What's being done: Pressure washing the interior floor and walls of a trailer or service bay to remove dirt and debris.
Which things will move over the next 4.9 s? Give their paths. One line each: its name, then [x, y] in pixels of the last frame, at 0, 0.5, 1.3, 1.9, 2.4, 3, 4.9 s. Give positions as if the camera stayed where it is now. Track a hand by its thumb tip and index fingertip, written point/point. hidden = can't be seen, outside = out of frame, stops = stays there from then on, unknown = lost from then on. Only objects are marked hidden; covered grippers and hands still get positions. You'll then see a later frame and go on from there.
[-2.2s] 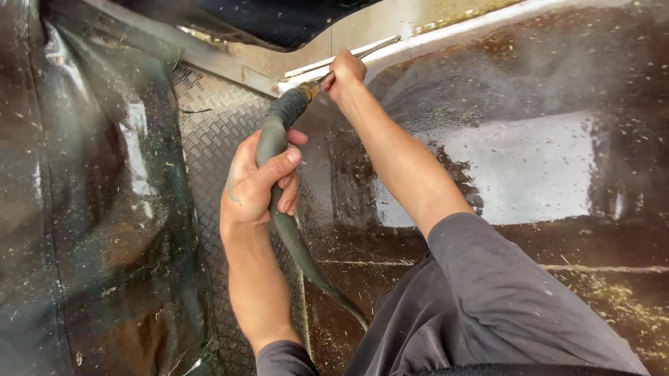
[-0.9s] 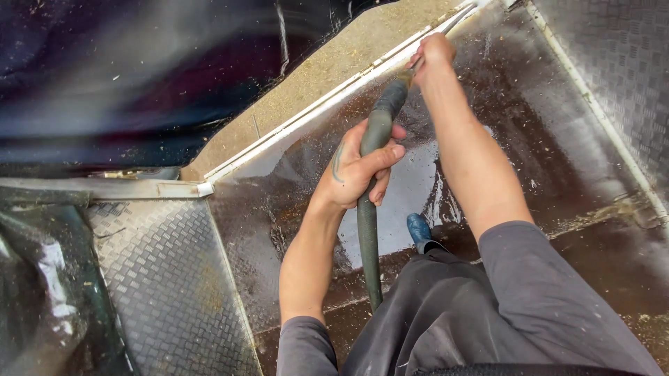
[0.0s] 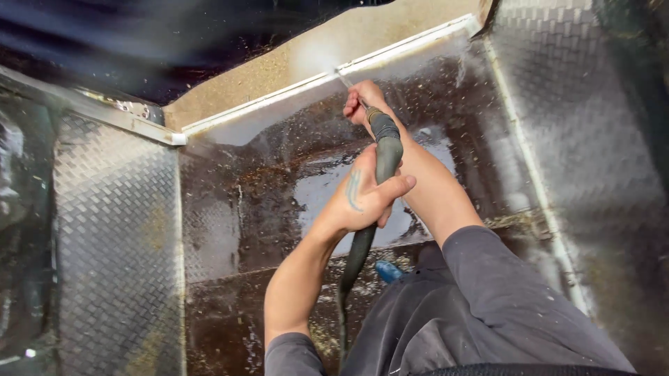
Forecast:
pressure washer wand with green hose: [374, 115] [469, 149] outside outside outside outside outside
left hand: [408, 181]/[400, 170] [499, 290]/[487, 253] outside outside outside outside unknown
right hand: [350, 90]/[354, 93] [482, 29]/[491, 36] [392, 171]/[427, 214] [501, 299]/[496, 311] [433, 370]/outside outside outside

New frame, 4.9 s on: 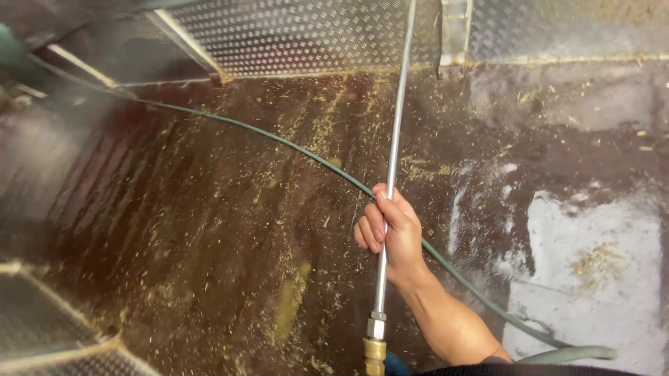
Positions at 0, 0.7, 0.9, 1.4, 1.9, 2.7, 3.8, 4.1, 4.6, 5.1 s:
pressure washer wand with green hose: [376, 339] outside hidden hidden hidden hidden hidden hidden hidden hidden

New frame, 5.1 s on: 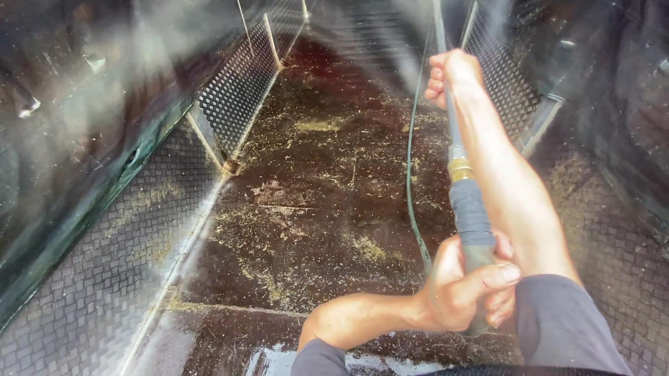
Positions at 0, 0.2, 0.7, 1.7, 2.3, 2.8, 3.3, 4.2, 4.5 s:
pressure washer wand with green hose: [460, 169] [444, 170] [402, 158] [312, 168] [186, 163] [78, 150] [14, 148] outside [5, 131]
left hand: [514, 273]/[510, 257] [487, 267]/[483, 255] [423, 243]/[425, 233] [316, 259]/[321, 245] [176, 222]/[187, 217] [61, 193]/[81, 193] outside outside outside
right hand: [437, 65]/[428, 60] [432, 65]/[426, 64] [414, 66]/[406, 60] [321, 71]/[312, 69] [194, 74]/[183, 74] [89, 74]/[78, 74] [77, 73]/[85, 63] [58, 59]/[52, 56] [67, 55]/[62, 51]

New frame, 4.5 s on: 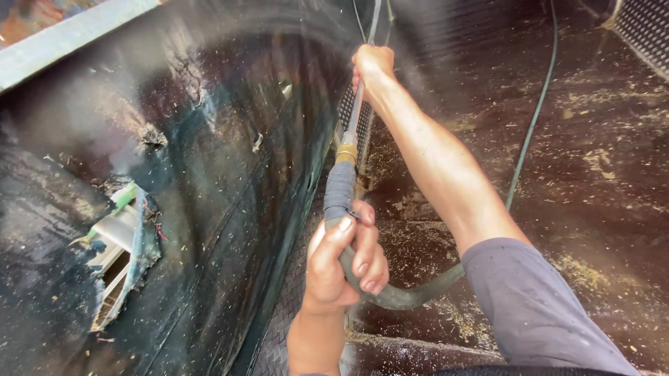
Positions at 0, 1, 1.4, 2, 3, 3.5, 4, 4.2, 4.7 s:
pressure washer wand with green hose: [346, 155] [385, 142] [470, 118] outside [505, 37] [467, 61] [513, 62] [487, 43] [489, 48]
left hand: [355, 221]/[370, 225] [377, 211]/[395, 214] [452, 194]/[469, 203] outside [432, 96]/[452, 102] [401, 85]/[392, 113] [376, 102]/[400, 102] [384, 108]/[402, 104] [388, 101]/[410, 100]
right hand: [361, 63]/[355, 59] [424, 46]/[417, 40] [541, 12]/[534, 7] outside outside unknown

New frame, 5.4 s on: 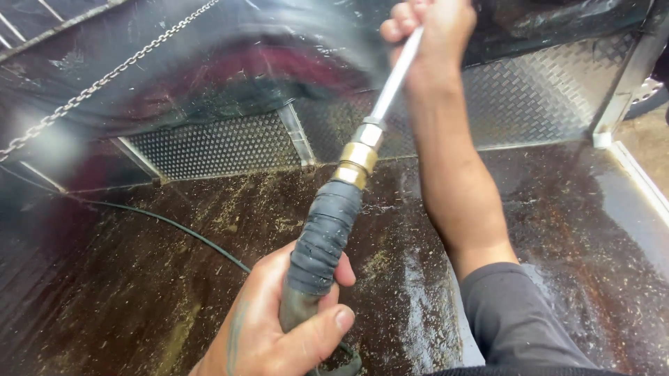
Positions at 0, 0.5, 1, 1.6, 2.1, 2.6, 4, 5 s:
pressure washer wand with green hose: [356, 162] [210, 211] [335, 170] [469, 183] [437, 216] [429, 243] [463, 279] [423, 295]
left hand: [347, 315]/[347, 285] [246, 342]/[247, 308] [283, 300]/[295, 278] [378, 291]/[394, 277] [368, 325]/[382, 303] [357, 346]/[367, 324] [413, 369]/[413, 349] outside/[325, 364]
right hand: outside/[430, 7] [180, 103]/[175, 105] [391, 34]/[391, 36] [611, 15]/[619, 18] [519, 109]/[519, 104] [506, 138]/[506, 132] [519, 179]/[517, 178] [534, 196]/[539, 198]

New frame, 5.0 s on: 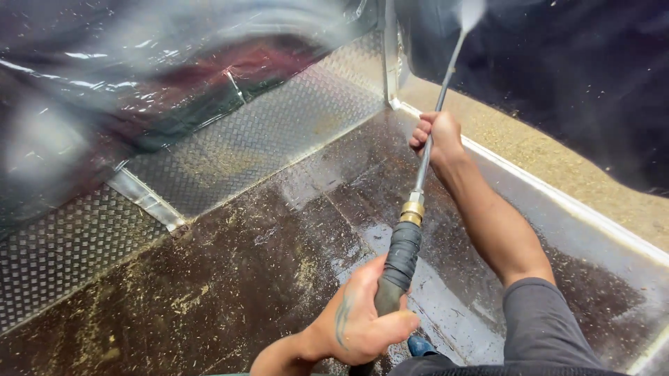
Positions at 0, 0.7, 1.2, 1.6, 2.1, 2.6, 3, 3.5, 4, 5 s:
pressure washer wand with green hose: [412, 213] [363, 232] [295, 224] [261, 262] [252, 285] [270, 300] [221, 271] [266, 190] [276, 158] [251, 172]
left hand: [411, 320]/[398, 300] [316, 353]/[313, 327] [256, 323]/[263, 305] [174, 372]/[185, 346] outside/[220, 362] outside/[202, 373] [163, 350]/[174, 326] [193, 220]/[240, 222] [208, 163]/[229, 176] [219, 164]/[236, 172]
right hand: [423, 119]/[428, 116] [408, 82]/[415, 92] [366, 52]/[370, 60] [352, 144]/[349, 147] [372, 83]/[373, 99] [391, 159]/[388, 170] [399, 76]/[390, 92] [431, 65]/[408, 58] [404, 93]/[395, 91] [245, 168]/[258, 169]

